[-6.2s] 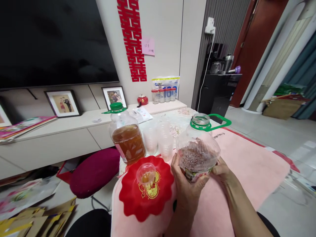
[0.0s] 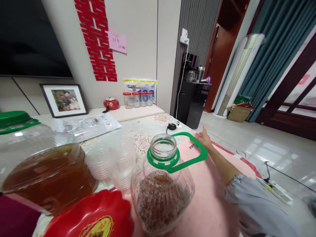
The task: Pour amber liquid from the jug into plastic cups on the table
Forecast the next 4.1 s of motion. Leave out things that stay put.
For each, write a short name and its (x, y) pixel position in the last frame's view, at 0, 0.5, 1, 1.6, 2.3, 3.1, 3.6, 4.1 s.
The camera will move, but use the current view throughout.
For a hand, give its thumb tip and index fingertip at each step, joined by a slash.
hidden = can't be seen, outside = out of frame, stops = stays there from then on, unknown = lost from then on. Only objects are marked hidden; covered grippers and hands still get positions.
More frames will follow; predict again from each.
clear plastic cup: hidden hidden hidden hidden hidden (93, 187) outside outside

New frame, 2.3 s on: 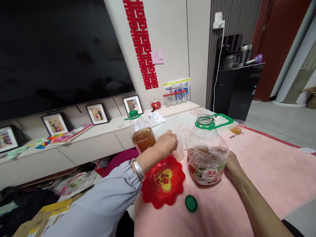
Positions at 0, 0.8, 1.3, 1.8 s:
clear plastic cup: hidden (164, 144) (159, 167) (160, 172)
left hand: (175, 149)/(174, 147) (167, 138)/(166, 140) (157, 169)/(155, 175) (156, 177)/(158, 175)

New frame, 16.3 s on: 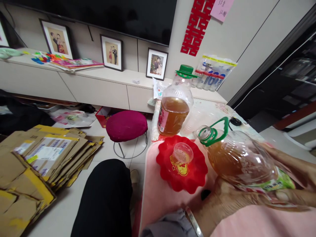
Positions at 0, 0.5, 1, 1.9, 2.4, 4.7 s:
large clear jug with green handle: (242, 160) (265, 158) (263, 155) (262, 160) (255, 159) outside
clear plastic cup: (182, 155) (182, 155) (182, 155) (182, 155) (182, 155) (192, 158)
right hand: (273, 189)/(260, 147) (272, 191)/(261, 159) (268, 187)/(254, 149) (270, 187)/(255, 154) (270, 185)/(255, 155) outside

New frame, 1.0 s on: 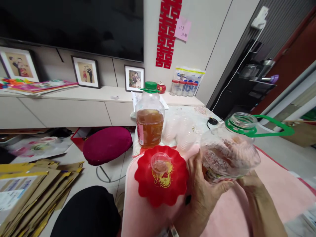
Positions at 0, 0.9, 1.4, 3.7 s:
large clear jug with green handle: (230, 150) (232, 154) (227, 154) (262, 164)
clear plastic cup: (160, 165) (160, 165) (160, 165) (168, 167)
left hand: (235, 184)/(201, 149) (222, 184)/(204, 155) (197, 199)/(190, 173) (178, 174)/(150, 144)
right hand: (239, 179)/(226, 145) (241, 178)/(228, 149) (240, 177)/(227, 151) outside

